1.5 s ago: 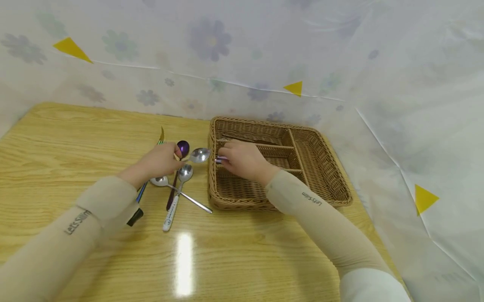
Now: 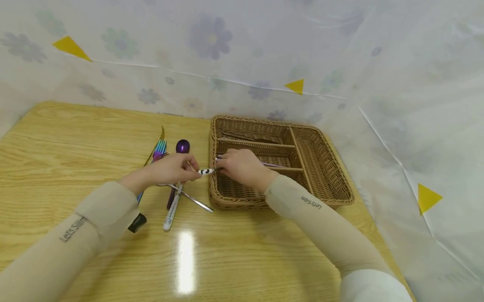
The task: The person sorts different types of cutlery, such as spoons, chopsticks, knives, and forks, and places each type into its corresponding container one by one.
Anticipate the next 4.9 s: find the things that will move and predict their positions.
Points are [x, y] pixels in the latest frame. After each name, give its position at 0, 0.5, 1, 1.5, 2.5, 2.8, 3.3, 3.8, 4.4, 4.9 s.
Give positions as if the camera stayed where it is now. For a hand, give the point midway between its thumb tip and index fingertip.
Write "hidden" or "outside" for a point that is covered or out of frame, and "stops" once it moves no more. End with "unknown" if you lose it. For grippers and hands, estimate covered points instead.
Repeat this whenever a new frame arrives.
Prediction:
spoon with black-and-white patterned handle: [213, 170] [239, 177] [250, 183] [245, 185] [238, 188] stops
spoon with white handle: [178, 195] [178, 195] [180, 193] [179, 189] [178, 170] [178, 163] [175, 154] [176, 154] [189, 162] [198, 168]
left hand: [201, 175] [182, 198] [179, 202] [177, 202] [176, 177] [176, 168] [173, 160] [175, 159] [189, 167] [200, 172]
right hand: [222, 172] [247, 180] [257, 184] [257, 186] [255, 185] [254, 183] [238, 170] [229, 164] [215, 161] [214, 169]

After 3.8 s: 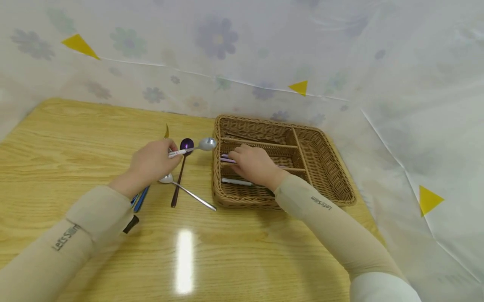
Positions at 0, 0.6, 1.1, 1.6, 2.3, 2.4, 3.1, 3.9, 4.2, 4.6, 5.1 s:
spoon with white handle: [182, 152] [194, 160] [203, 166] [220, 169] [250, 181] [251, 181] [249, 186] stops
plain silver spoon: [185, 190] [185, 190] [185, 190] [185, 190] [185, 190] [185, 190] [187, 188] [197, 177] [191, 165] [208, 175] [194, 169]
left hand: [180, 157] [194, 165] [204, 170] [195, 180] [195, 197] [194, 198] [197, 193] [187, 175] [186, 167] [202, 173] [200, 174]
right hand: [233, 163] [219, 159] [218, 168] [231, 171] [259, 183] [259, 184] [259, 185] [257, 182] [248, 176] [219, 165] [207, 172]

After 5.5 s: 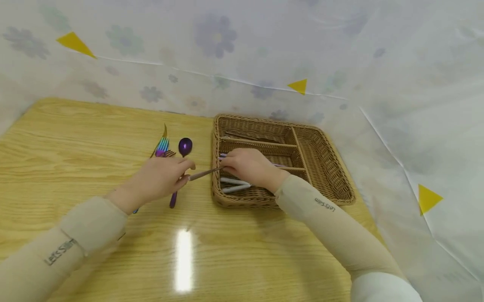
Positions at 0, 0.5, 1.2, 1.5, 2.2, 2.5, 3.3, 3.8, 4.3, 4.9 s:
plain silver spoon: [212, 170] [237, 174] [249, 181] [250, 181] hidden hidden hidden hidden hidden hidden
purple spoon: [184, 156] [184, 156] [185, 168] [184, 168] [181, 167] [180, 163] [211, 160] [221, 173] [225, 177] [255, 181]
purple fork with ornate handle: [169, 154] [169, 154] [169, 154] [169, 154] [169, 154] [169, 154] [169, 154] [169, 154] [169, 154] [152, 171]
left hand: [195, 174] [183, 189] [177, 189] [177, 190] [175, 174] [173, 167] [198, 165] [206, 175] [193, 178] [149, 179]
right hand: [225, 171] [245, 175] [256, 182] [257, 184] [255, 181] [255, 180] [231, 156] [229, 173] [239, 179] [263, 183]

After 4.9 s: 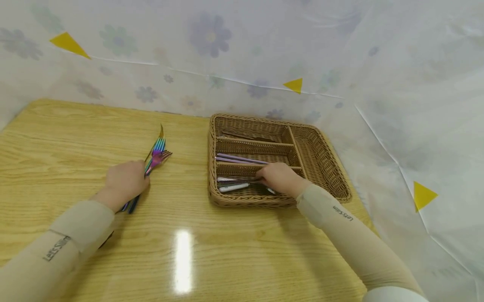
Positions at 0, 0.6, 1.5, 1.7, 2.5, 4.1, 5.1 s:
purple spoon: [251, 180] [253, 180] hidden hidden hidden [261, 183] [261, 183]
purple fork with ornate handle: [148, 172] [149, 172] [180, 169] [195, 177] [226, 175] hidden [307, 160]
left hand: [145, 180] [146, 180] [186, 170] [202, 176] [197, 174] [144, 174] unknown
right hand: [260, 183] [263, 182] [227, 170] [214, 169] [228, 167] [315, 170] [314, 161]

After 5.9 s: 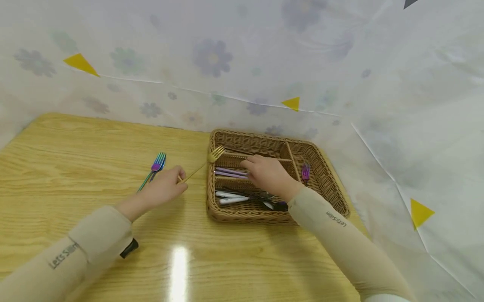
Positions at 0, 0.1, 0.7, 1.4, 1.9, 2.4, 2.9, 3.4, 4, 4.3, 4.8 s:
gold fork: hidden [205, 172] [218, 185] [265, 176] [296, 176] [305, 180] [306, 182] [301, 179] [299, 182] stops
rainbow fork: [144, 184] [144, 184] [144, 184] [144, 184] [144, 184] [145, 184] [143, 184] [142, 184] [140, 177] [146, 174] [168, 174]

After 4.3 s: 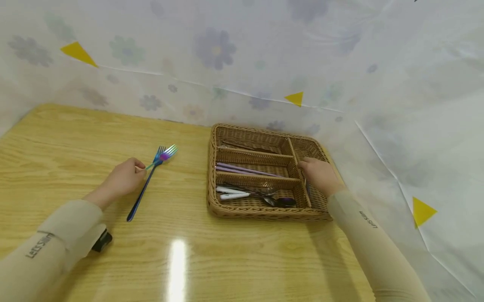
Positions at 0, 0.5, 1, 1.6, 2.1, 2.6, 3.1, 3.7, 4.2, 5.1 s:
rainbow fork: [146, 169] [170, 168] [189, 175] [208, 182] [213, 183] [258, 177] [294, 176] [311, 178] [310, 179] [306, 180]
blue fork: [145, 186] [145, 186] [145, 186] [145, 186] [145, 186] [145, 186] [144, 182] [146, 179] [147, 177] [156, 175]
left hand: [146, 169] [168, 169] [187, 176] [206, 181] [213, 185] [161, 186] [148, 186] [147, 185] [152, 186] [158, 187]
right hand: [302, 169] [265, 171] [230, 175] [219, 181] [224, 184] [263, 175] [297, 172] [313, 172] stops

